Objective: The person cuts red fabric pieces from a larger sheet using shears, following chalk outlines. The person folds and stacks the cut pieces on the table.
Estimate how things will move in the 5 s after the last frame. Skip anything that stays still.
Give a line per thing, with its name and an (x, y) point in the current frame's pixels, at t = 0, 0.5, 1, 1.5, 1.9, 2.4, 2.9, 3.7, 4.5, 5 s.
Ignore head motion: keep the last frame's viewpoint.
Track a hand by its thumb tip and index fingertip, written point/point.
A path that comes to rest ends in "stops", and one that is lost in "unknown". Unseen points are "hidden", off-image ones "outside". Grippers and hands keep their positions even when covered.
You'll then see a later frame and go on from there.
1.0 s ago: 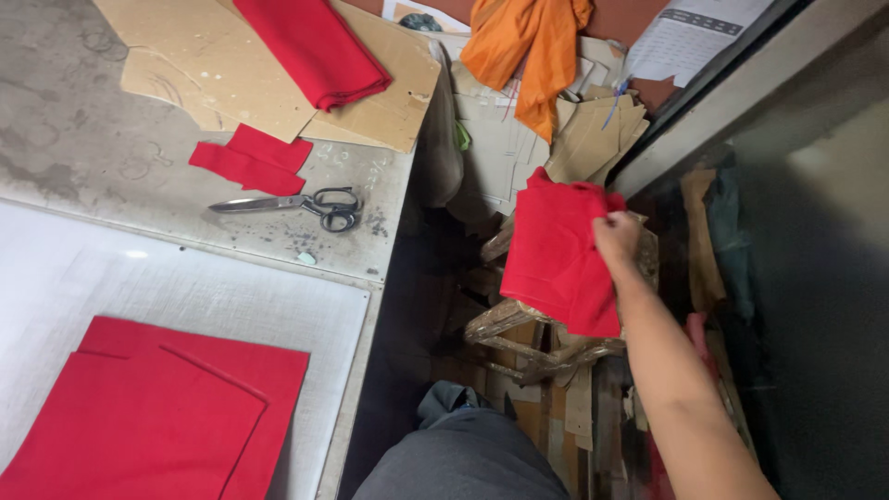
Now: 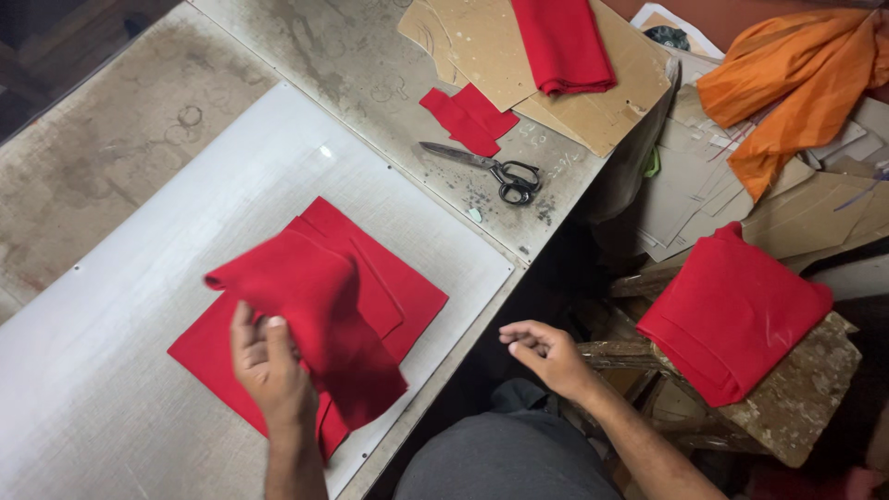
red fabric panel with chalk mark: (732, 311) (732, 311) (744, 294) (362, 267) (385, 275) (261, 384) (93, 329) (271, 389) (270, 383) (292, 270)
narrow red fabric piece: (317, 317) (292, 322) (272, 326) (272, 326) (272, 326) (272, 326) (272, 326) (272, 326) (272, 326) hidden
right hand: (512, 346)/(501, 332) (728, 326)/(744, 316) (776, 278)/(780, 238) (454, 278)/(410, 241) (412, 214)/(368, 184) (392, 279)/(383, 260) (323, 327)/(310, 285) (400, 365)/(385, 340) (393, 309)/(383, 293) (319, 243)/(295, 255)

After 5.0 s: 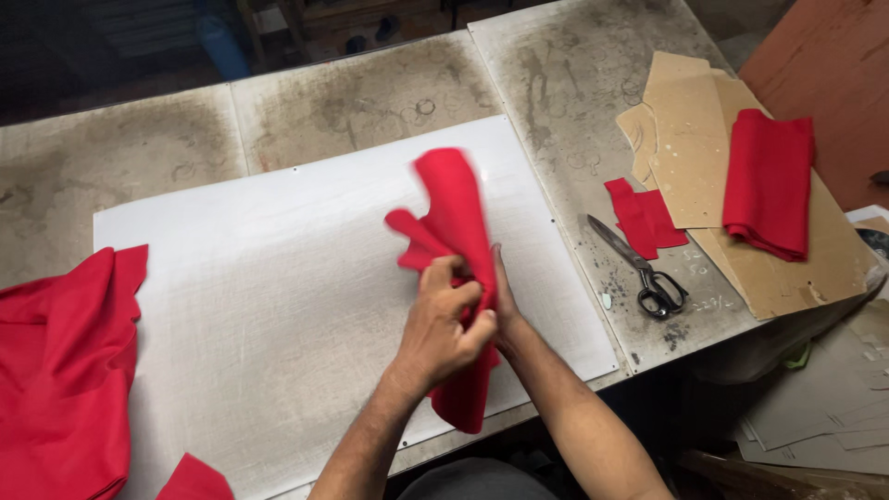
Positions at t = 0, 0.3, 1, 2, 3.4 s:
red fabric panel with chalk mark: (456, 257) (469, 242) (484, 295) (445, 258) outside
stack of rectangular red fabric pieces: hidden (379, 258) (423, 226) (430, 315) hidden
left hand: (477, 317)/(469, 308) (479, 342)/(492, 306) (414, 292)/(397, 291) (361, 296)/(376, 254) (742, 461)/(725, 425)
right hand: (480, 249)/(450, 247) (511, 237)/(479, 222) (544, 327)/(552, 310) (499, 233)/(497, 218) outside

